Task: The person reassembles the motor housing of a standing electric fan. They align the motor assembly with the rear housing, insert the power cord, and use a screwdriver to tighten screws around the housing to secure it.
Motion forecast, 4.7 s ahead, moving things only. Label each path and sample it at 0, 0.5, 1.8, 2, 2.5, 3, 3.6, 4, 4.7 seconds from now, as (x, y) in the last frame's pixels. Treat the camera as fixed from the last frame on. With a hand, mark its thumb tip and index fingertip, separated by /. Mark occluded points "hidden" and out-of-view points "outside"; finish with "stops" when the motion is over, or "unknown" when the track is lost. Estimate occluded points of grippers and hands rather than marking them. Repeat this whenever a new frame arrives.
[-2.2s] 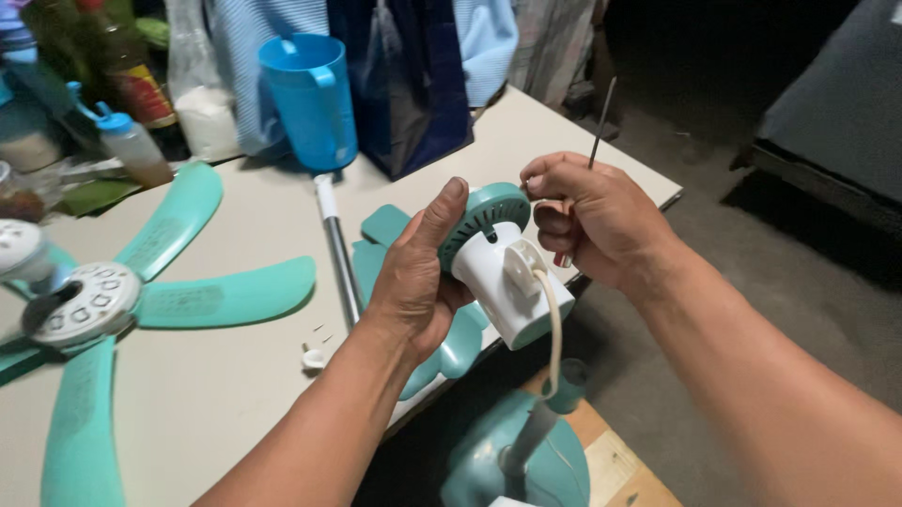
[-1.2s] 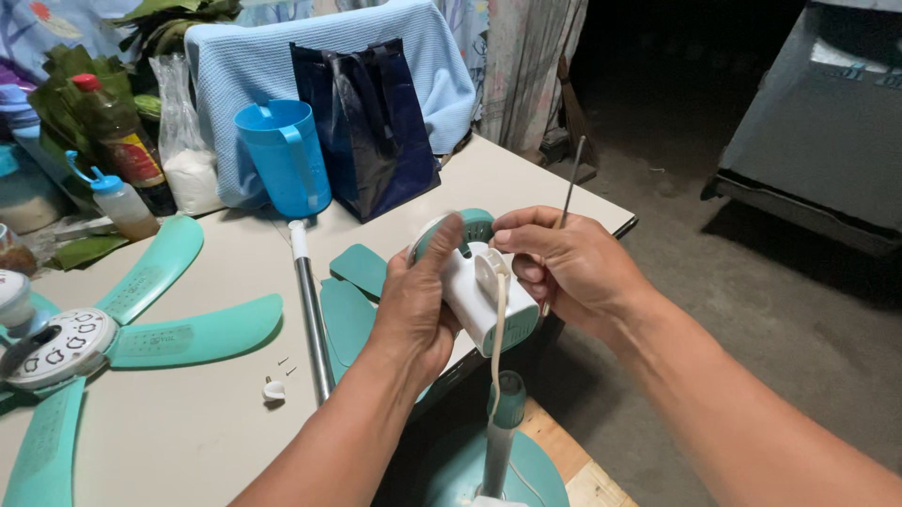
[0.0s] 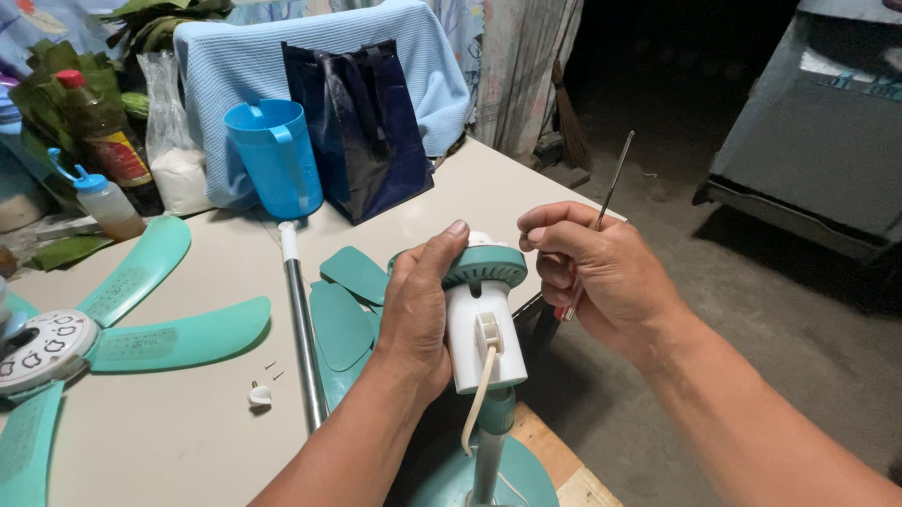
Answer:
white and teal fan motor housing: (481, 310) (492, 336) (492, 361) (482, 346) (477, 339) (457, 339) (460, 338) (459, 330) (431, 279)
red-handled screwdriver: (596, 228) (583, 230) (549, 258) (547, 241) (539, 267) (532, 277) (523, 286) (527, 280) (507, 301)
left hand: (457, 226)/(462, 245) (470, 248)/(484, 264) (480, 273)/(490, 283) (470, 256)/(482, 268) (466, 250)/(479, 259) (464, 261)/(475, 274) (466, 253)/(477, 257) (447, 247)/(457, 254) (378, 210)/(392, 217)
right hand: (538, 235)/(527, 226) (525, 238)/(515, 235) (503, 266)/(491, 250) (533, 237)/(534, 265) (530, 264)/(540, 279) (521, 277)/(527, 293) (518, 283)/(513, 310) (525, 277)/(517, 302) (506, 301)/(500, 325)

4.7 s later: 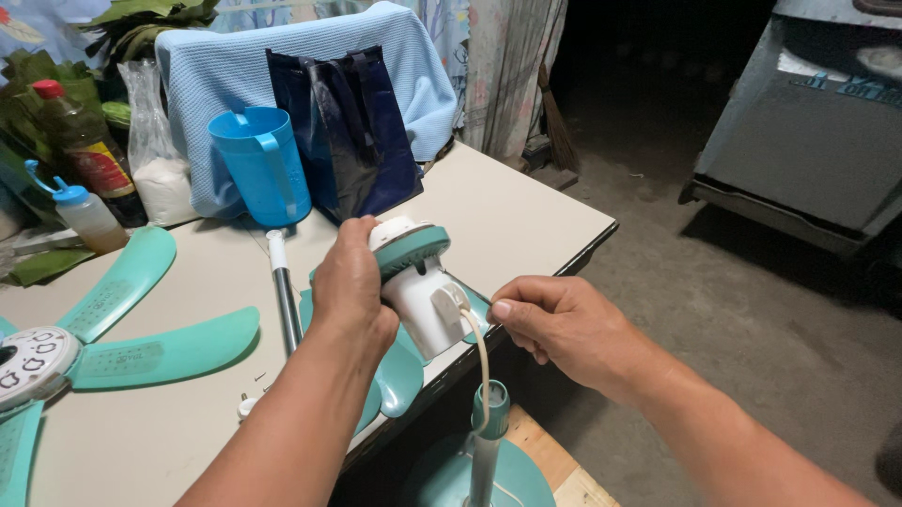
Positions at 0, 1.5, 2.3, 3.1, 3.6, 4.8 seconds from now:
white and teal fan motor housing: (419, 284) (419, 256) (421, 255) (422, 260) (414, 261) (417, 251)
red-handled screwdriver: (495, 306) (500, 286) (501, 288) (500, 282) (502, 280) (499, 292)
left hand: (362, 217)/(377, 224) (399, 209)/(373, 183) (410, 202)/(380, 184) (372, 207)/(404, 200) (377, 229)/(423, 228) (402, 231)/(386, 158)
right hand: (494, 306)/(488, 329) (501, 284)/(492, 312) (502, 289)/(492, 314) (501, 279)/(490, 307) (502, 279)/(493, 307) (494, 286)/(493, 319)

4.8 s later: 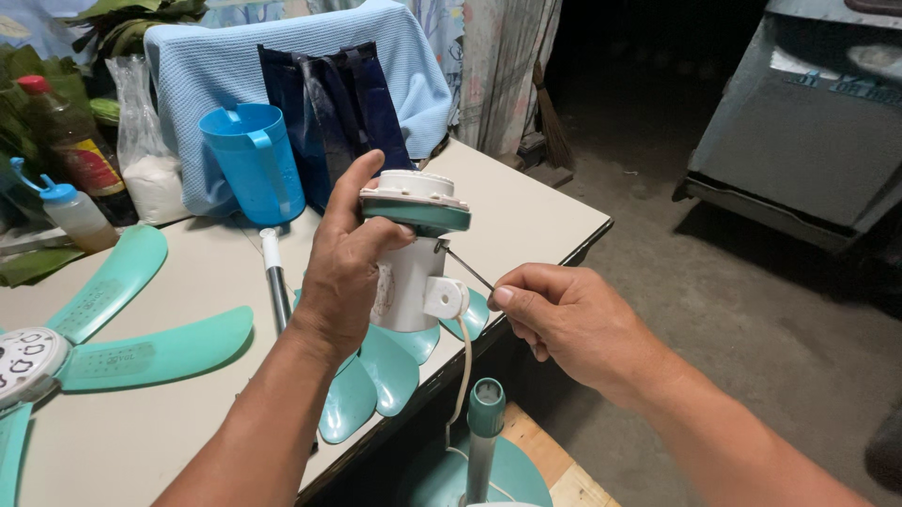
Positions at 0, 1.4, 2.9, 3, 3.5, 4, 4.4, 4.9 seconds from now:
white and teal fan motor housing: (411, 251) (419, 262) (408, 235) (401, 238) (403, 229) (441, 205) (457, 207) (471, 206)
red-handled screwdriver: (495, 292) (490, 297) (453, 205) (460, 209) (494, 225) (526, 241) (537, 255) (531, 286)
left hand: (397, 230)/(380, 157) (410, 244)/(390, 175) (374, 247)/(402, 214) (371, 259)/(397, 223) (373, 250)/(400, 220) (401, 256)/(427, 233) (404, 255)/(422, 254) (415, 231)/(424, 248)
right hand: (490, 285)/(488, 319) (483, 292)/(486, 323) (428, 280)/(447, 220) (428, 288)/(439, 217) (420, 276)/(446, 215) (470, 214)/(479, 226) (492, 216)/(491, 240) (516, 214)/(491, 242)

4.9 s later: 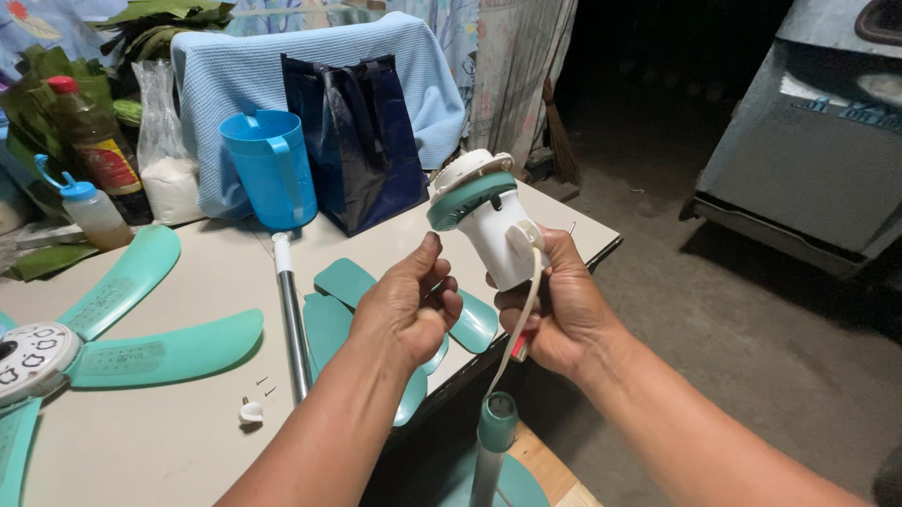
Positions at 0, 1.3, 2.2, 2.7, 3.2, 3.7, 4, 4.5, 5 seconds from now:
white and teal fan motor housing: (488, 217) (488, 225) (445, 251) (423, 274) (405, 284) (398, 290) (401, 289) (413, 295) (404, 306)
red-handled screwdriver: (544, 299) (548, 303) (513, 307) (489, 301) (494, 283) (464, 280) (465, 284) (477, 271) (458, 273)
left hand: (430, 239)/(437, 257) (436, 268)/(441, 246) (419, 247)/(425, 239) (395, 263)/(403, 259) (383, 271)/(390, 265) (365, 273)/(388, 267) (365, 275)/(386, 268) (378, 277)/(407, 275) (371, 292)/(395, 285)
right hand: (531, 227)/(505, 253) (534, 234)/(511, 262) (485, 254)/(478, 291) (444, 281)/(456, 319) (481, 302)/(462, 297) (469, 293)/(447, 275) (461, 305)/(436, 278) (480, 281)/(458, 266) (437, 284)/(452, 302)

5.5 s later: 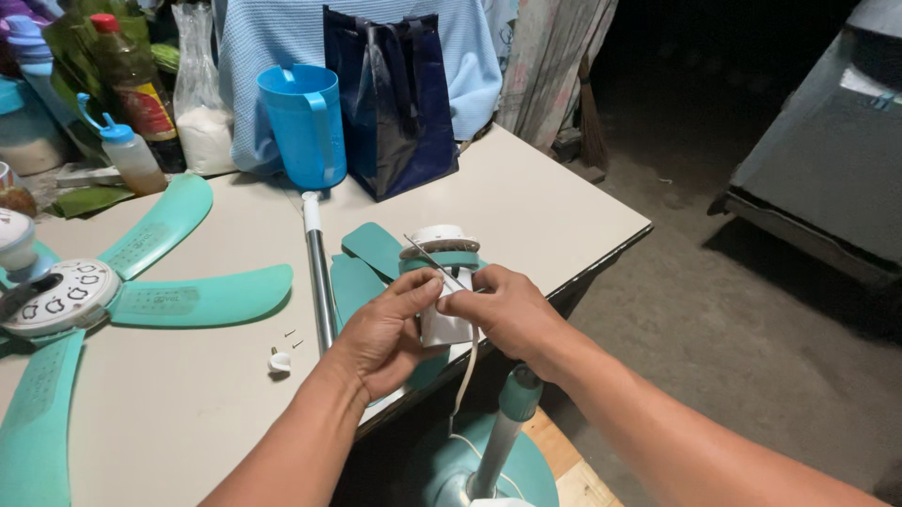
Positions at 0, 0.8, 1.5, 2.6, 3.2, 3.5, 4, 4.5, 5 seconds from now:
white and teal fan motor housing: (444, 284) (417, 288) (410, 283) (408, 284) (390, 288) (385, 292) (384, 288) (387, 290) (388, 279)
red-handled screwdriver: (459, 286) (474, 278) (465, 277) (460, 293) (421, 297) (420, 304) stops
left hand: (433, 279)/(444, 275) (394, 267)/(417, 262) (384, 263)/(409, 267) (390, 264)/(411, 263) (363, 275)/(381, 272) (363, 281)/(378, 279) (363, 274)/(379, 274) (368, 276)/(383, 275) (378, 270)/(389, 268)
right hand: (442, 298)/(462, 304) (471, 284)/(470, 278) (468, 284)/(467, 282) (465, 298)/(457, 306) (419, 299)/(417, 307) (417, 305)/(414, 313) (417, 302)/(416, 310) (415, 301)/(427, 311) (422, 307)/(427, 314)

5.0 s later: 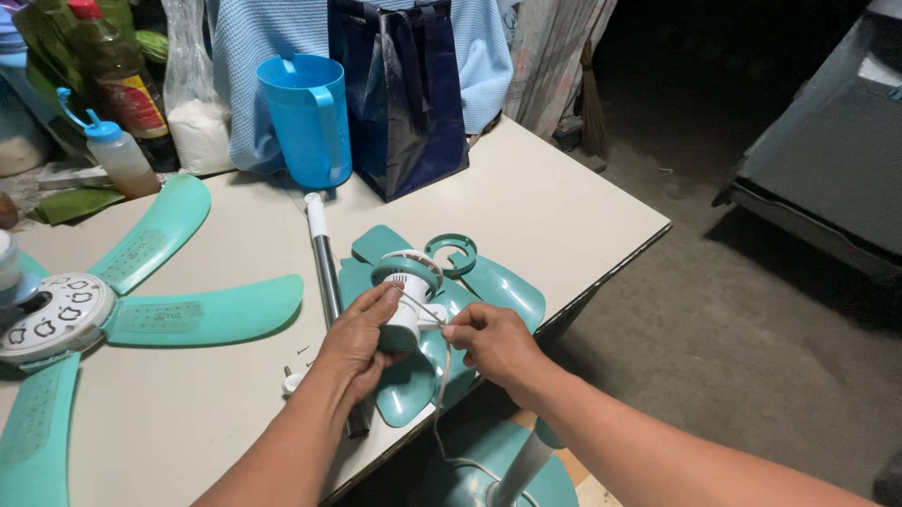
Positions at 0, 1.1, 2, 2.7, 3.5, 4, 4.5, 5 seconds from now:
white and teal fan motor housing: (403, 299) (391, 275) (365, 274) (339, 232) (357, 203) (354, 196) (357, 198) (364, 204)
red-handled screwdriver: (447, 325) (461, 280) (466, 268) (456, 272) stops
small metal screw: hidden (421, 217) (416, 202) (400, 204) (400, 209) (400, 212) stops
left hand: (393, 290)/(403, 285) (374, 275)/(385, 256) (329, 251)/(374, 256) (300, 197)/(345, 194) (337, 169)/(336, 165) (341, 167)/(330, 155) (347, 171)/(333, 157) (357, 175)/(341, 164)
right hand: (443, 331)/(447, 338) (461, 287)/(460, 291) (463, 275)/(462, 281) (452, 280)/(452, 285) (452, 282)/(452, 291) stops

